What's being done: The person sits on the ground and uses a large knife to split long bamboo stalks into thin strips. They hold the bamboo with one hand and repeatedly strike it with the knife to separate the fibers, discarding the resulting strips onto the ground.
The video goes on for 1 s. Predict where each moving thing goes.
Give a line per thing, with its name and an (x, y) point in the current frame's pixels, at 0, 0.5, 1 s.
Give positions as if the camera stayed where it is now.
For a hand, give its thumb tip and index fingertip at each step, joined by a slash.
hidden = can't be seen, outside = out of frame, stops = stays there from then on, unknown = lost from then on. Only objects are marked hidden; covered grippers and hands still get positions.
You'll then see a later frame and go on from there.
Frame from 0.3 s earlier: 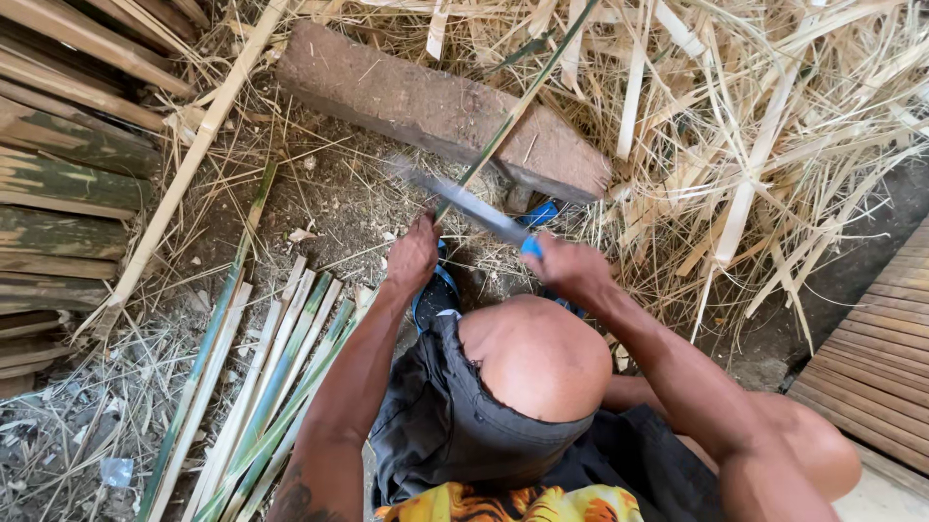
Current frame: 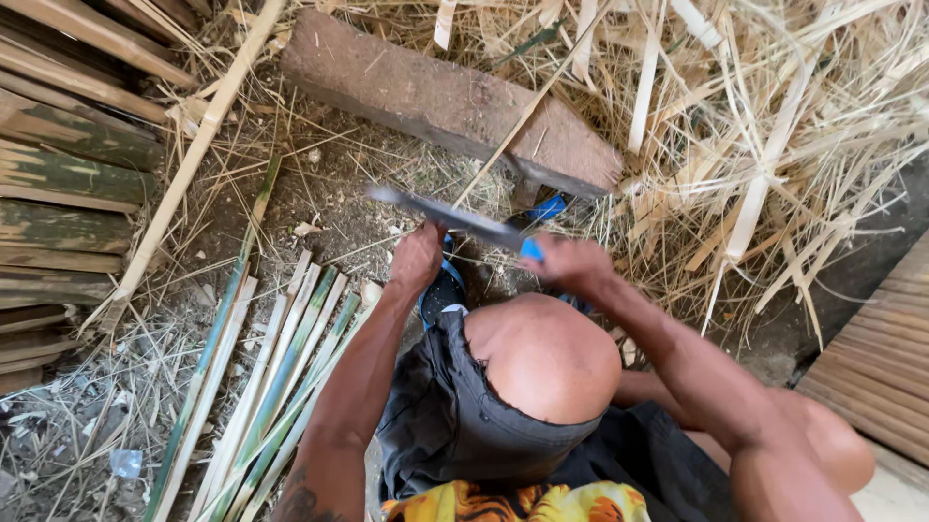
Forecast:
large knife with blue handle: (462, 222) (642, 97) (499, 168)
long thin bamboo strip: (480, 174) (452, 210) (456, 213)
left hand: (441, 228)/(432, 230) (403, 277)/(397, 272) (434, 246)/(429, 254)
right hand: (531, 251)/(552, 241) (657, 149)/(655, 166) (544, 239)/(565, 239)

